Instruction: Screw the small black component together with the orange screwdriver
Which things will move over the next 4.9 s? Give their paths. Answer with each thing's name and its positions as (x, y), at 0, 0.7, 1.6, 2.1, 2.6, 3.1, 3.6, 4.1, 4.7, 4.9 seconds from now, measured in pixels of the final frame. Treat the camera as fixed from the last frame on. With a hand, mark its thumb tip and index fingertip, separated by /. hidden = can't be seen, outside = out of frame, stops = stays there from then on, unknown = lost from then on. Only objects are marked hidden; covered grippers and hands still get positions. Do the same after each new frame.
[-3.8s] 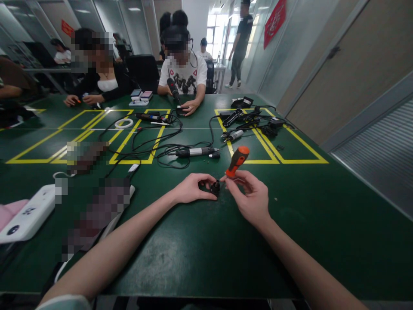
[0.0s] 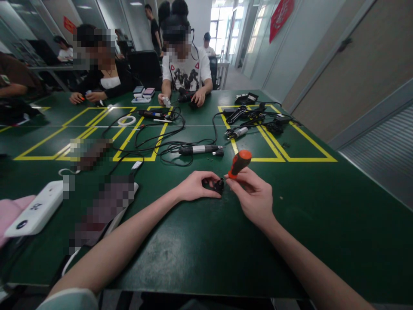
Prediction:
right hand: (227, 180)/(225, 180) (227, 180)/(228, 177) (227, 179)/(233, 175) (227, 179)/(228, 176) (228, 178)/(226, 177) (229, 177)/(224, 179) (225, 180)/(230, 179) (227, 177)/(229, 174) (225, 177)/(229, 178) (227, 176)/(226, 179)

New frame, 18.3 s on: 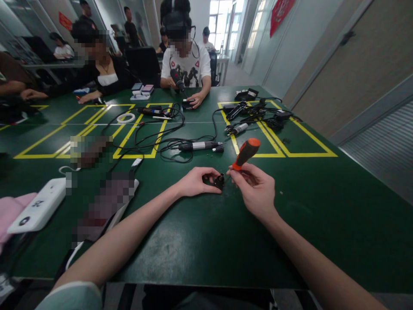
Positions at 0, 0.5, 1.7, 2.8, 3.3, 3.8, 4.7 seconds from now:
orange and black screwdriver: (244, 155) (242, 152) (244, 154) (244, 156) (273, 197) (231, 203) (223, 202)
left hand: (223, 194)/(221, 182) (222, 194)/(221, 181) (223, 193)/(221, 181) (223, 192)/(221, 183) (218, 176)/(213, 181) (208, 170)/(202, 181) (211, 176)/(204, 182)
right hand: (228, 172)/(229, 171) (230, 170)/(231, 169) (230, 170)/(228, 170) (230, 170)/(224, 175) (240, 166)/(236, 176) (220, 184)/(217, 182) (216, 182)/(221, 186)

